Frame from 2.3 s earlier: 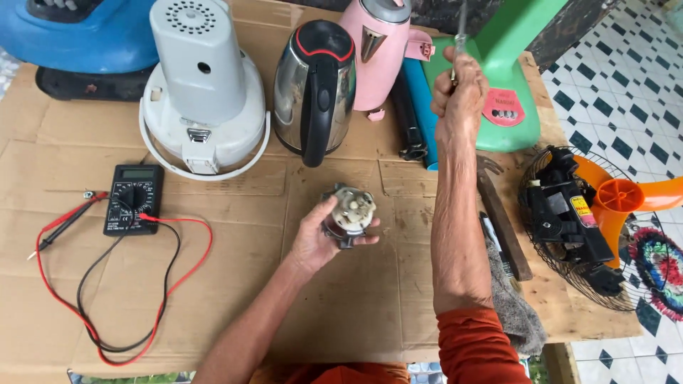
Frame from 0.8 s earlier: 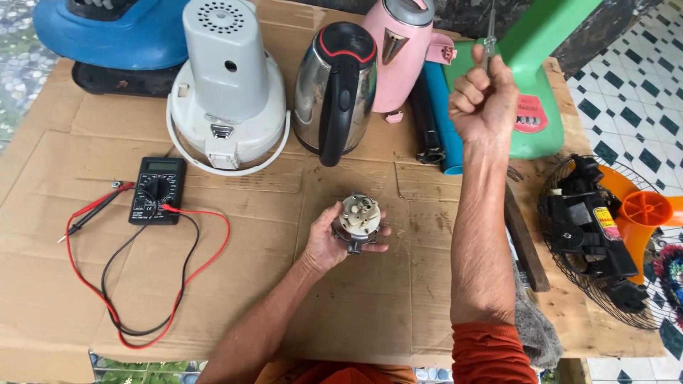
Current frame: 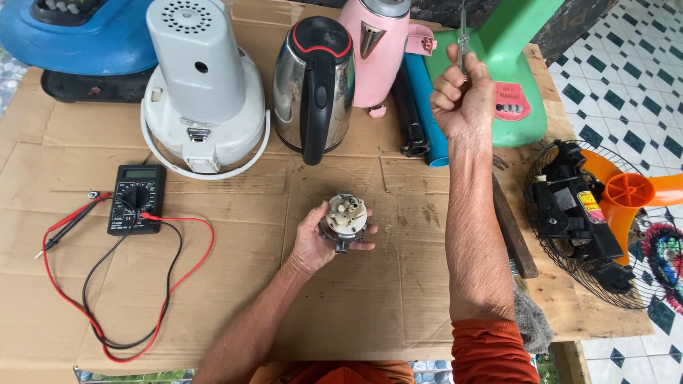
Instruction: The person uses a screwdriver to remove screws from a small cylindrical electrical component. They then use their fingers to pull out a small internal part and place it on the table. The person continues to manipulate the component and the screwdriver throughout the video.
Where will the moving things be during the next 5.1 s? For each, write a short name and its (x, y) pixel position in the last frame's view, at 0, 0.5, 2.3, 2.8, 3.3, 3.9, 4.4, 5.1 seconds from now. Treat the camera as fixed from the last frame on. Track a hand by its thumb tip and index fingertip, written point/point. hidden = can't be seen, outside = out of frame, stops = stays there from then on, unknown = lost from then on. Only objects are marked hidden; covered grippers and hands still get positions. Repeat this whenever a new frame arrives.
small cylindrical motor with white plastic gearbox: (346, 219) (344, 218) (339, 216) (338, 213) (352, 217) (363, 213) (349, 208) (329, 202)
clear-handled tester screwdriver: (463, 45) (454, 43) hidden hidden (678, 332) (387, 334) (164, 336) (444, 249)
left hand: (323, 203)/(355, 198) (323, 203)/(354, 198) (316, 199)/(348, 195) (316, 195)/(347, 191) (332, 202)/(361, 197) (344, 197)/(376, 197) (326, 189)/(357, 187) (301, 189)/(335, 180)

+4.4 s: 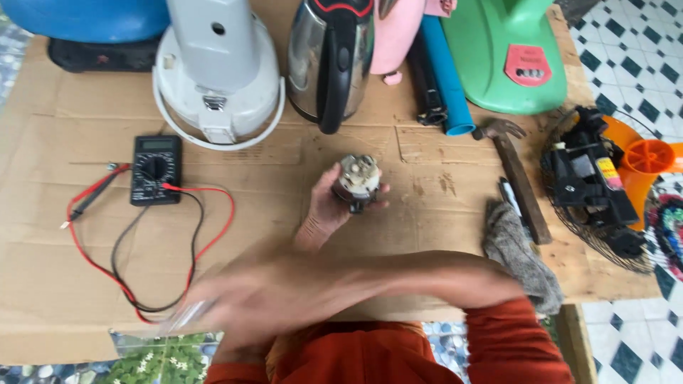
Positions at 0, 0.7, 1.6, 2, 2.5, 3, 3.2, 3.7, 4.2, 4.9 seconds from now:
small cylindrical motor with white plastic gearbox: (357, 180) (337, 175) (325, 172) (328, 175) (337, 168) (344, 173) (346, 177) (335, 175) (306, 171) (307, 175)
clear-handled tester screwdriver: (181, 318) (470, 213) (460, 282) (473, 252) (506, 169) (483, 149) (483, 157) (490, 156) (409, 178) (419, 162)
left hand: (332, 161)/(364, 157) (308, 162)/(343, 151) (296, 155)/(331, 147) (302, 158)/(335, 152) (309, 152)/(341, 146) (322, 161)/(349, 149) (328, 169)/(345, 151) (301, 159)/(343, 149) (268, 159)/(315, 144) (283, 171)/(308, 149)
right hand: (215, 307)/(189, 301) (454, 229)/(458, 218) (477, 302)/(467, 312) unknown

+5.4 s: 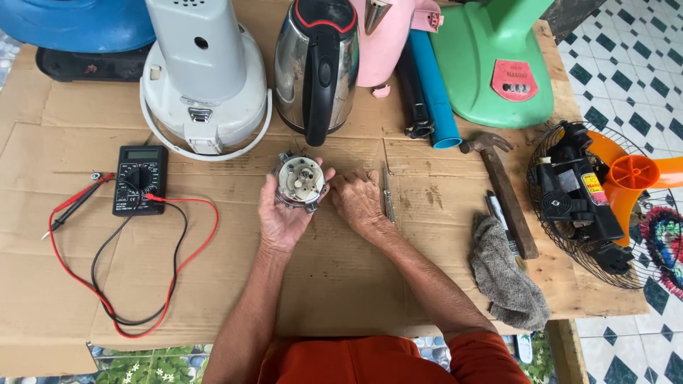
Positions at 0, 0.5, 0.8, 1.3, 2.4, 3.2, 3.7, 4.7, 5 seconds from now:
small cylindrical motor with white plastic gearbox: (300, 181) (312, 184) (348, 197) (357, 202) (359, 211) (360, 212) (358, 208) (307, 188) (315, 192)
left hand: (265, 175)/(296, 157) (283, 176)/(301, 158) (323, 185)/(334, 166) (329, 177)/(348, 166) (338, 185)/(358, 169) (346, 191)/(358, 173) (342, 186)/(355, 172) (272, 171)/(295, 157) (281, 175)/(304, 162)
right hand: (333, 192)/(336, 189) (374, 179)/(370, 173) (401, 168)/(393, 169) (399, 174)/(394, 172) (382, 210)/(383, 205) (384, 215)/(383, 213) (377, 207)/(380, 199) (354, 194)/(352, 190) (351, 196)/(352, 191)

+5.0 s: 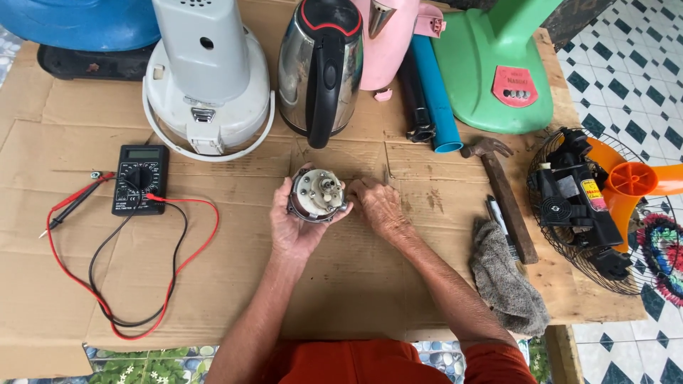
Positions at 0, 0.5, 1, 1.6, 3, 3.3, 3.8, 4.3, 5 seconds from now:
small cylindrical motor with white plastic gearbox: (317, 194) (318, 198) (305, 200) (330, 209) (347, 225) stops
small metal screw: hidden hidden hidden (368, 206) (379, 225) (375, 231) (371, 230) (369, 229) hidden
left hand: (284, 177)/(307, 164) (285, 181)/(308, 168) (271, 183)/(294, 167) (301, 189)/(323, 177) (320, 201)/(346, 189) (320, 200)/(346, 188) (320, 200)/(343, 189) (319, 201)/(341, 190) (324, 198)/(343, 190)
right hand: (351, 199)/(352, 194) (373, 188)/(366, 181) (343, 214)/(341, 209) (375, 206)/(371, 201) (383, 222)/(380, 220) (378, 228)/(376, 226) (372, 229)/(370, 227) (370, 232)/(369, 231) (373, 220)/(376, 223)

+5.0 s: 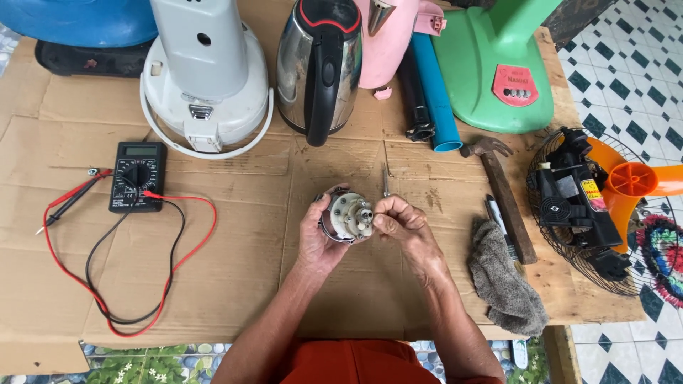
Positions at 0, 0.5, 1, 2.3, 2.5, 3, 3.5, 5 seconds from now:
left hand: (325, 192)/(344, 186) (323, 189)/(344, 182) (327, 189)/(346, 184) (333, 192)/(352, 189) (333, 192)/(351, 188) (335, 191)/(355, 192) (335, 191)/(356, 192) (340, 194)/(360, 190)
right hand: (374, 215)/(376, 218) (368, 209)/(371, 205) (372, 210)/(374, 208) (379, 215)/(381, 213) (379, 216)/(380, 209) (383, 215)/(384, 215) (380, 216)/(383, 216) (389, 207)/(383, 202)

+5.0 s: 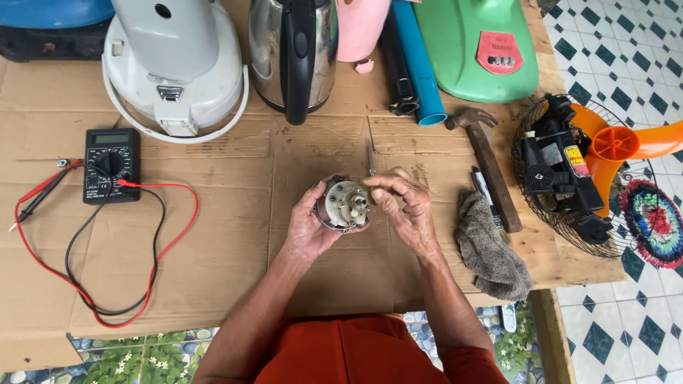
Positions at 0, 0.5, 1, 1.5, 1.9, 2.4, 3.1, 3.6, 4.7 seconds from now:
small cylindrical motor with white plastic gearbox: (345, 205) (347, 209) (348, 212) (348, 213) (350, 214) stops
left hand: (322, 179)/(343, 174) (326, 183)/(348, 178) (327, 184)/(348, 184) (327, 184)/(353, 189) stops
right hand: (372, 190)/(365, 185) (364, 194)/(361, 194) (362, 194)/(361, 192) (368, 195)/(362, 194) (365, 198)/(366, 193) (371, 194)/(365, 197) (371, 205)/(372, 198) stops

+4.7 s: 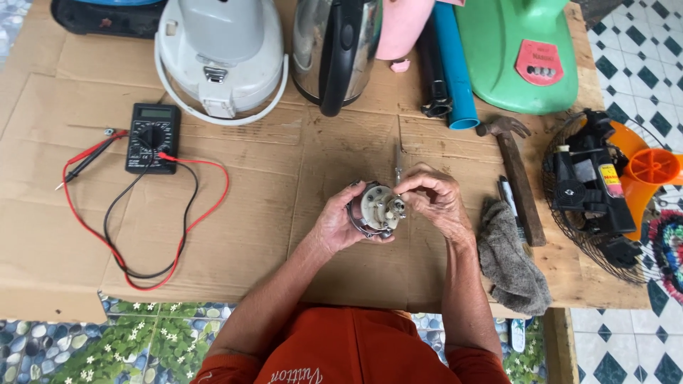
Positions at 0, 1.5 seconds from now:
small cylindrical motor with white plastic gearbox: (378, 210) (369, 184)
left hand: (358, 179)/(382, 187) (350, 170)/(370, 165)
right hand: (400, 197)/(397, 194) (415, 212)/(419, 195)

